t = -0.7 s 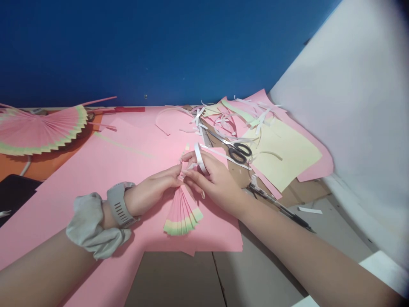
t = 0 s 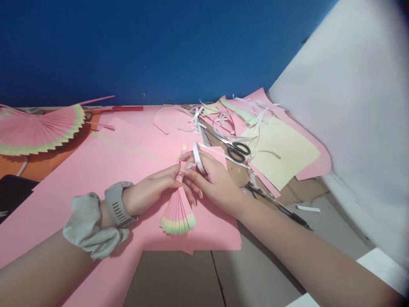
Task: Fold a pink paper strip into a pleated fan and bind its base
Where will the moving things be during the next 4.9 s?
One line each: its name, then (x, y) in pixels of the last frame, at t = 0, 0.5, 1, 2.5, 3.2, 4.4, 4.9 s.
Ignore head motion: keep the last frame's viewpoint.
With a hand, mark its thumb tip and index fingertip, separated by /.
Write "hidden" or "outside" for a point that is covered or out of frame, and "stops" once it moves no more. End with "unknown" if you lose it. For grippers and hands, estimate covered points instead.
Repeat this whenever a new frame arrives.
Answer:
small pink pleated paper fan with yellow-green edge: (179, 200) (182, 200) (181, 201) (178, 199) (179, 192) (179, 191) (182, 192)
thin white tape roll: (198, 159) (198, 158) (198, 158) (194, 160) (197, 159) (216, 155) (223, 163)
left hand: (183, 184)/(200, 184) (188, 176)/(206, 182) (186, 178)/(207, 181) (188, 175)/(202, 185) (186, 173)/(198, 187) (188, 173)/(201, 187) (189, 176)/(205, 187)
right hand: (185, 170)/(183, 166) (185, 170)/(183, 167) (187, 169)/(186, 169) (188, 172)/(190, 175) (190, 168)/(191, 171) (195, 161)/(195, 163) (198, 163)/(195, 161)

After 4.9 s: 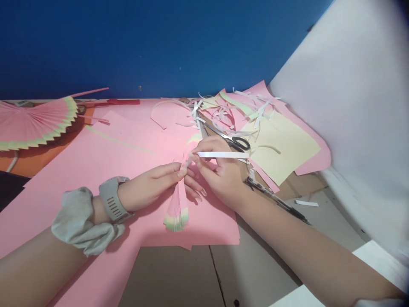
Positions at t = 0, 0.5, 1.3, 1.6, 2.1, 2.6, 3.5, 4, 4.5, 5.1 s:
small pink pleated paper fan with yellow-green edge: (180, 188) (179, 190) (181, 192) (181, 192) (181, 194) (181, 193) (174, 193) stops
thin white tape roll: (222, 157) (222, 172) (223, 164) (222, 166) (220, 169) (218, 168) (218, 156) (220, 154) stops
left hand: (187, 170)/(203, 182) (190, 169)/(203, 190) (192, 173)/(201, 176) (194, 174)/(202, 177) (193, 176)/(199, 189) (193, 175)/(199, 189) (194, 166)/(199, 185) (194, 168)/(198, 184) (193, 168)/(194, 178) (194, 170)/(198, 183)
right hand: (196, 158)/(193, 155) (194, 167)/(188, 169) (196, 157)/(191, 157) (196, 159)/(191, 158) (197, 160)/(190, 163) (196, 159)/(189, 162) (191, 156)/(187, 159) (193, 155)/(188, 156) (194, 154)/(194, 143) (195, 154)/(191, 155)

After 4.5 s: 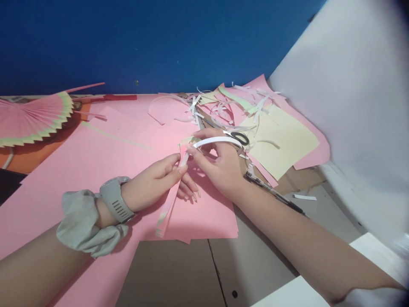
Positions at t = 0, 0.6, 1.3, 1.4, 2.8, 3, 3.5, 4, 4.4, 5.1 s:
small pink pleated paper fan with yellow-green edge: (174, 189) (174, 190) (174, 193) (173, 193) (170, 194) (169, 194) (165, 199) (163, 203) (163, 203) (172, 206)
thin white tape roll: (219, 146) (219, 147) (218, 149) (218, 149) (218, 146) (218, 145) (215, 147) (217, 149) (218, 151) (214, 153)
left hand: (191, 163)/(193, 173) (193, 165)/(196, 178) (194, 169)/(197, 175) (194, 169)/(196, 177) (193, 162)/(194, 176) (193, 163)/(195, 176) (194, 168)/(194, 176) (195, 169)/(192, 181) (197, 170)/(192, 181) (191, 166)/(191, 178)
right hand: (193, 149)/(192, 138) (193, 149)/(189, 150) (191, 151)/(189, 153) (191, 151)/(189, 153) (194, 149)/(193, 156) (195, 149)/(192, 155) (191, 156)/(191, 156) (189, 156)/(190, 157) (187, 158)/(190, 158) (187, 162)/(188, 161)

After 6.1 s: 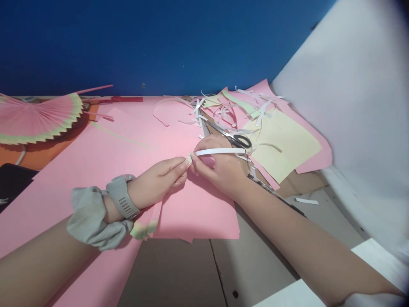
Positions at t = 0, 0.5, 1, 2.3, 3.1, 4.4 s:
small pink pleated paper fan with yellow-green edge: (158, 206) (159, 209) (158, 210) (156, 207) (153, 208) (149, 206)
thin white tape roll: (220, 153) (221, 156) (222, 153) (208, 136) (198, 133) (191, 144)
black-handled scissors: (231, 138) (231, 138) (231, 138) (231, 138) (230, 137) (237, 182)
left hand: (194, 162)/(183, 179) (196, 164)/(191, 184) (195, 165)/(182, 183) (190, 157)/(192, 175) (187, 154)/(195, 169) (186, 152)/(194, 168)
right hand: (193, 158)/(196, 159) (194, 164)/(196, 164) (197, 159)/(197, 161) (197, 143)/(187, 140) (243, 139)/(245, 141) (261, 193)/(245, 203)

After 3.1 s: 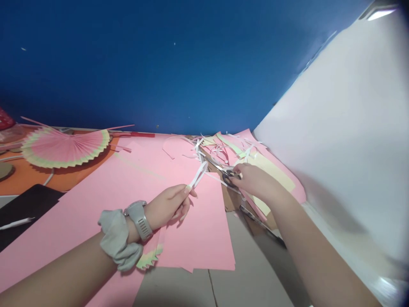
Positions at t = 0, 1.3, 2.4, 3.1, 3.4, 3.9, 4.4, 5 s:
small pink pleated paper fan with yellow-green edge: (161, 232) (159, 230) (193, 195) (191, 199) (191, 195) (190, 195) (188, 194) (189, 191)
thin white tape roll: (201, 170) (196, 178) (197, 181) (200, 180) (197, 180) stops
black-handled scissors: (225, 172) (232, 212) (209, 206) (209, 208) (209, 207) (208, 206) stops
left hand: (192, 186)/(198, 198) (192, 184)/(197, 197) (195, 198)/(197, 212) (188, 210)/(189, 219) (193, 200)/(197, 210) (190, 199)/(190, 213) (187, 199)/(186, 218) (190, 195)/(189, 214)
right hand: (236, 175)/(237, 176) (249, 222)/(239, 232) (220, 226)/(219, 213) (225, 230)/(223, 213) unknown

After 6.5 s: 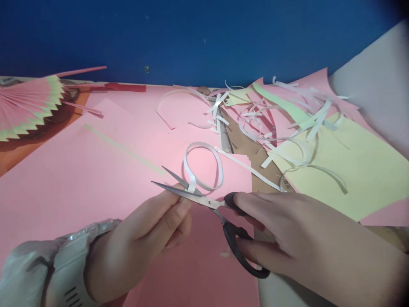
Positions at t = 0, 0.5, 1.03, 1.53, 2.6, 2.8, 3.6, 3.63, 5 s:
small pink pleated paper fan with yellow-green edge: (185, 196) (184, 197) (185, 200) outside (158, 270) (151, 285) (147, 303) (147, 304) (143, 299)
black-handled scissors: (216, 207) (216, 206) (220, 208) (219, 207) (279, 232) (257, 223) (221, 210) (222, 210) (217, 204)
left hand: (185, 202)/(176, 239) (185, 201)/(175, 237) (193, 201)/(179, 234) (193, 203)/(195, 232) (194, 204)/(203, 203) (193, 214)/(198, 219) (190, 213)/(195, 233) (190, 213)/(191, 237) (190, 204)/(171, 238)
right hand: (240, 233)/(251, 228) (240, 228)/(255, 228) (232, 248)/(234, 232) (228, 242)/(219, 225) unknown

